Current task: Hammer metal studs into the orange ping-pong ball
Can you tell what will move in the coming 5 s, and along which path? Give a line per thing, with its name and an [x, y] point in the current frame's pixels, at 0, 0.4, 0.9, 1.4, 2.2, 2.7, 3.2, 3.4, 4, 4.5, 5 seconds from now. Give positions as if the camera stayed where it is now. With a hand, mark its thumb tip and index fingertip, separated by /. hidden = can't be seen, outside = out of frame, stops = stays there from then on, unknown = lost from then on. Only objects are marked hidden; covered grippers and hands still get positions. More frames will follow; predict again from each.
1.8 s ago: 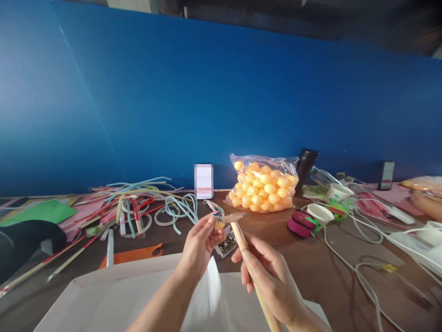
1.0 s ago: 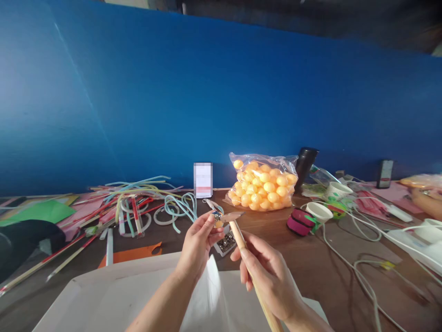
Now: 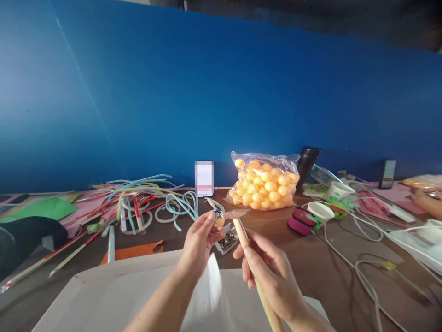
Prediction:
small wooden-handled hammer: [253, 262] [252, 263] [253, 262] [251, 259] [256, 255] [255, 257] [250, 261] [255, 259] [252, 261] [265, 256] [271, 270]
right hand: [245, 245]/[236, 230] [243, 246]/[234, 230] [247, 244]/[239, 231] [246, 244]/[236, 229] [246, 244]/[237, 229] [245, 244]/[237, 229] [242, 243]/[235, 230] [248, 243]/[240, 229] [244, 244]/[236, 231] [253, 228]/[249, 218] [257, 244]/[254, 232]

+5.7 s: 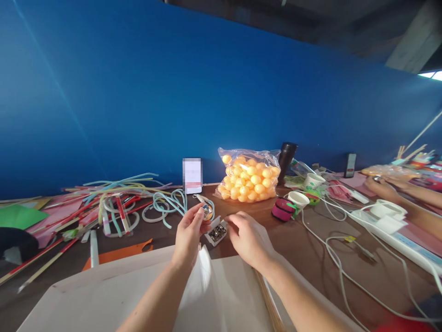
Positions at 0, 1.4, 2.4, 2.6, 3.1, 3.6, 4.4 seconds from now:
right hand: [231, 225]/[225, 221] [216, 231]/[214, 233] [222, 210]/[223, 214] [228, 209]/[227, 212] [223, 231]/[221, 231] [223, 229]/[222, 232] [223, 211]/[223, 216]

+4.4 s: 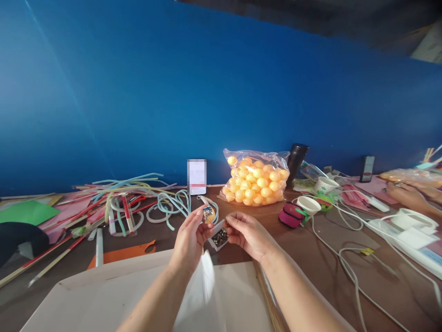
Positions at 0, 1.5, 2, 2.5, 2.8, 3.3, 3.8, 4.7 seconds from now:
orange ping-pong ball with metal studs: [209, 215] [218, 216] stops
small metal stud: [226, 221] [224, 218] [225, 218] [225, 218] [225, 217] [224, 219] [222, 221] [216, 225]
left hand: [204, 212]/[206, 206] [211, 215]/[217, 206] [212, 217]/[219, 208] [213, 217]/[219, 205] [213, 218]/[218, 205] [213, 218]/[218, 205] [210, 218]/[216, 202] [208, 219]/[216, 204]
right hand: [227, 216]/[227, 221] [227, 217]/[227, 220] [227, 217]/[228, 220] [228, 217]/[229, 221] [228, 216]/[230, 222] [228, 217]/[229, 223] [224, 220]/[226, 226] [219, 226]/[221, 228]

